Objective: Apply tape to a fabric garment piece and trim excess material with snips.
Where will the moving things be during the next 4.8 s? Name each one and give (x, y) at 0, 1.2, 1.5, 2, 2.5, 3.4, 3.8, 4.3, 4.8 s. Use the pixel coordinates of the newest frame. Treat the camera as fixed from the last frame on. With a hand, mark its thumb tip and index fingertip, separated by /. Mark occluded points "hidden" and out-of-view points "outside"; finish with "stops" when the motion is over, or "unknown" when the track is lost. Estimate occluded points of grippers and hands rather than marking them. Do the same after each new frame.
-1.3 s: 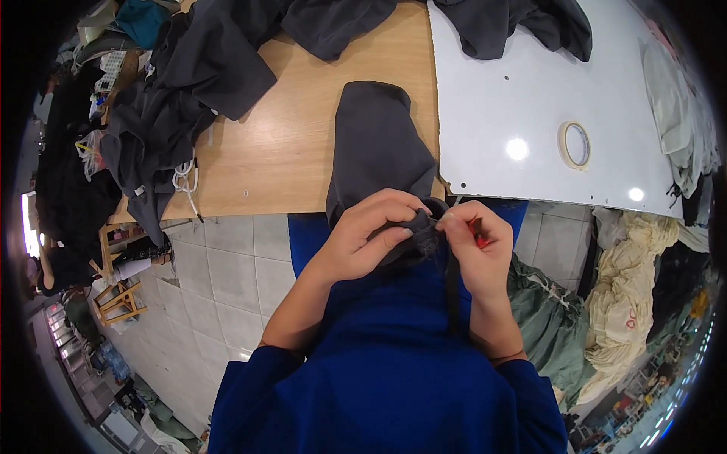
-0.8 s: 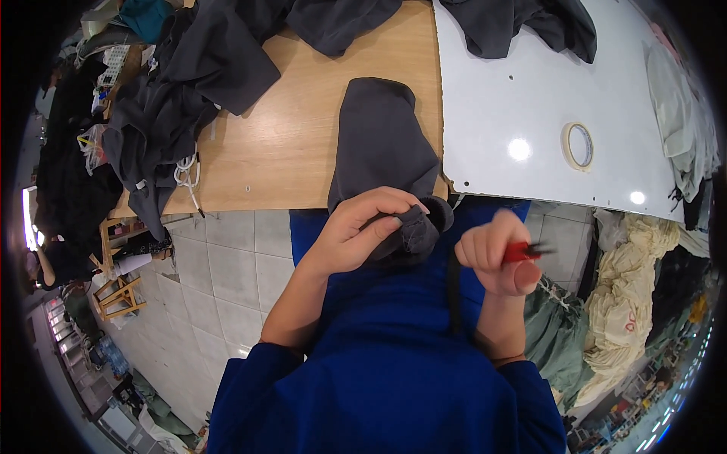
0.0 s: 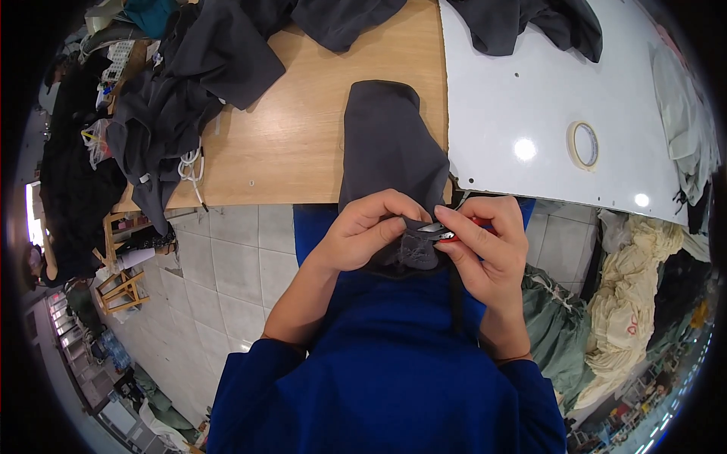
red-handled thread snips: (448, 233) (474, 272) (472, 223) (471, 228) (467, 231) (472, 264) (467, 239) (478, 229) (466, 239)
left hand: (399, 227)/(416, 223) (390, 202)/(405, 201) (397, 205)/(408, 202) (400, 210)/(417, 209) (399, 213)/(418, 212) (407, 202)/(411, 188) (404, 211)/(410, 183) (402, 202)/(403, 172) (397, 192)/(397, 162)
right hand: (439, 246)/(441, 211) (441, 300)/(450, 246) (456, 237)/(469, 204) (459, 241)/(472, 210) (457, 243)/(468, 213) (422, 260)/(449, 242) (448, 218)/(443, 211) (445, 206)/(441, 209) (432, 219)/(432, 220)

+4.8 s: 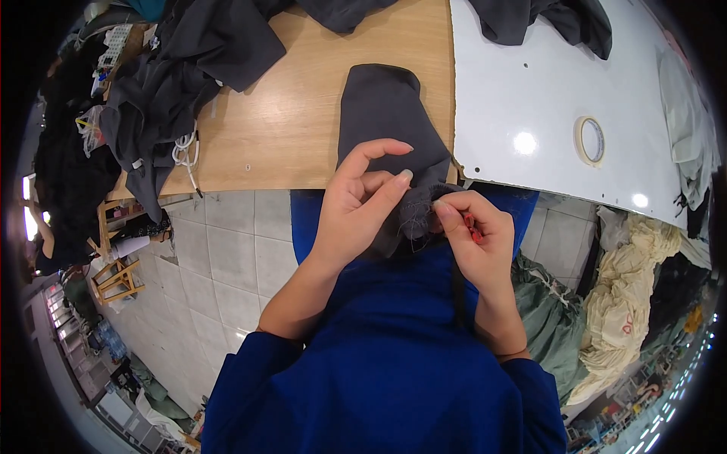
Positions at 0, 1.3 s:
dark gray fabric garment piece: (395, 161) (374, 144)
red-handled thread snips: (473, 227) (459, 208)
left hand: (403, 176)/(404, 146) (425, 210)/(424, 187)
right hand: (438, 206)/(438, 207) (438, 201)/(440, 177)

